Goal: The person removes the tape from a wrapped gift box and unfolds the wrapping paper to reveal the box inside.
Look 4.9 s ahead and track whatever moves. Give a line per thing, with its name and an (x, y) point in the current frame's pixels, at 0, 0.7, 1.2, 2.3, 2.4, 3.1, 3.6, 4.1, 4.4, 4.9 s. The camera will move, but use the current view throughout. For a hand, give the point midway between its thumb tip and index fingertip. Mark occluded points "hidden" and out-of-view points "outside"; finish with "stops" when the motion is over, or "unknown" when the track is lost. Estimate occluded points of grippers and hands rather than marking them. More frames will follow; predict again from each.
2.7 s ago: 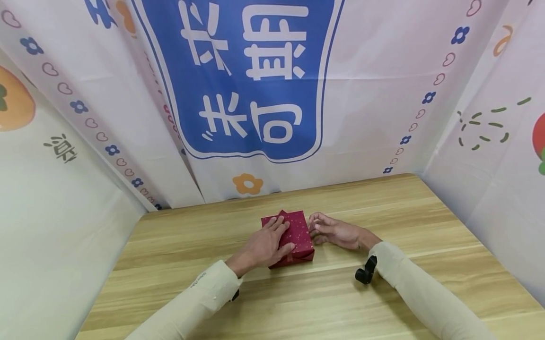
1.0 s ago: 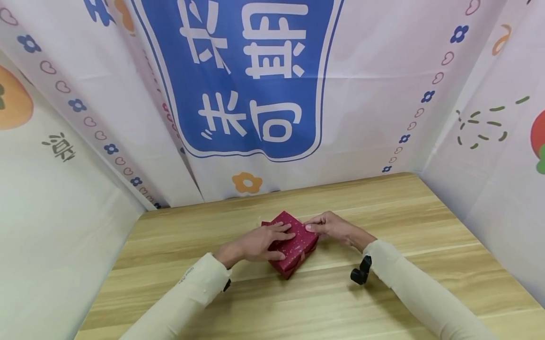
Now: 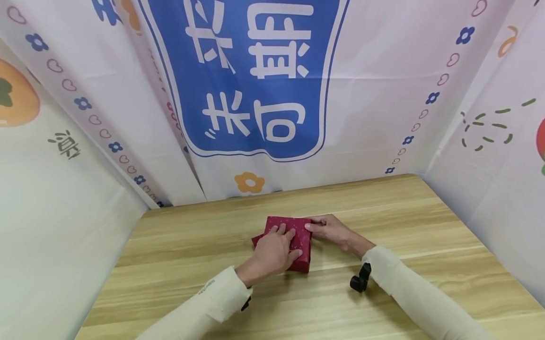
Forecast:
right hand: (296, 223) (296, 217) (294, 222) (295, 233) stops

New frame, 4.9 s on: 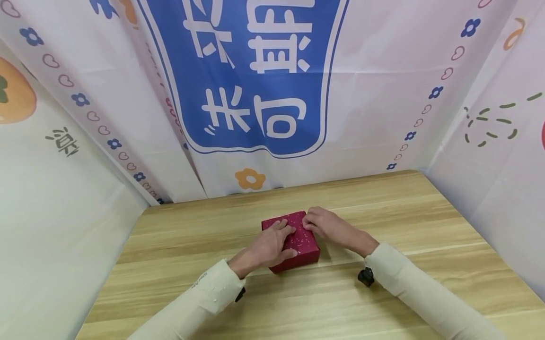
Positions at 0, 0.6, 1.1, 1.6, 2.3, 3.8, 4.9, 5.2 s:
right hand: (297, 228) (299, 229) (300, 227) (302, 226) (305, 225) (311, 244) (306, 252) (306, 252)

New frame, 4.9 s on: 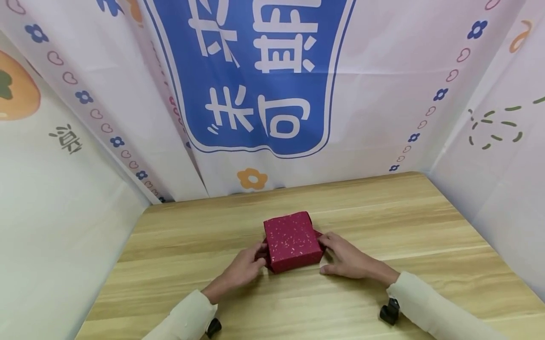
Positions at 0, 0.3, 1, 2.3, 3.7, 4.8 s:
left hand: (259, 251) (268, 264) (267, 270) (268, 272) (271, 244) (271, 237)
right hand: (308, 253) (308, 252) (317, 252) (320, 254) (308, 236) (314, 222)

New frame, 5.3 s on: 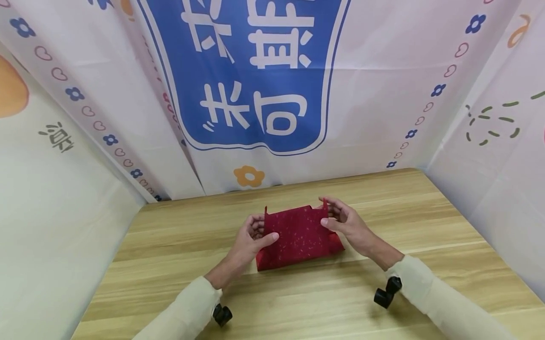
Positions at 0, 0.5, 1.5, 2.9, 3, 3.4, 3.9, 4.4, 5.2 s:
red speckled wrapping paper: (299, 238) (299, 240) (302, 263) stops
left hand: (265, 225) (255, 230) (260, 274) (268, 278) (268, 271) (267, 261) (266, 245) (267, 228) (252, 210)
right hand: (313, 208) (323, 213) (332, 266) (319, 259) (317, 255) (310, 243) (307, 223) (307, 208) (314, 200)

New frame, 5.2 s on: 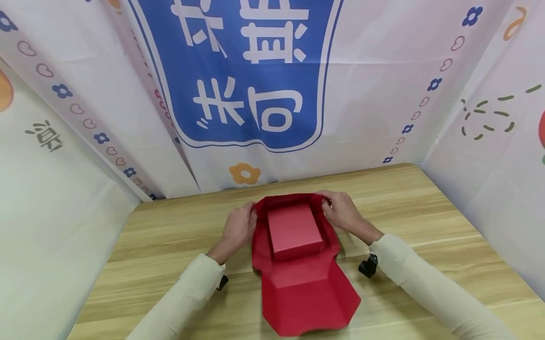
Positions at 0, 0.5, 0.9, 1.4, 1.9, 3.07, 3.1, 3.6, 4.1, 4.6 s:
left hand: (248, 208) (242, 199) (246, 198) (245, 204) (240, 205) (251, 218) (251, 219) (257, 225) (259, 236) (257, 236)
right hand: (310, 197) (303, 202) (297, 204) (308, 200) (310, 193) (303, 212) (304, 212) (304, 218) (303, 221) (305, 222)

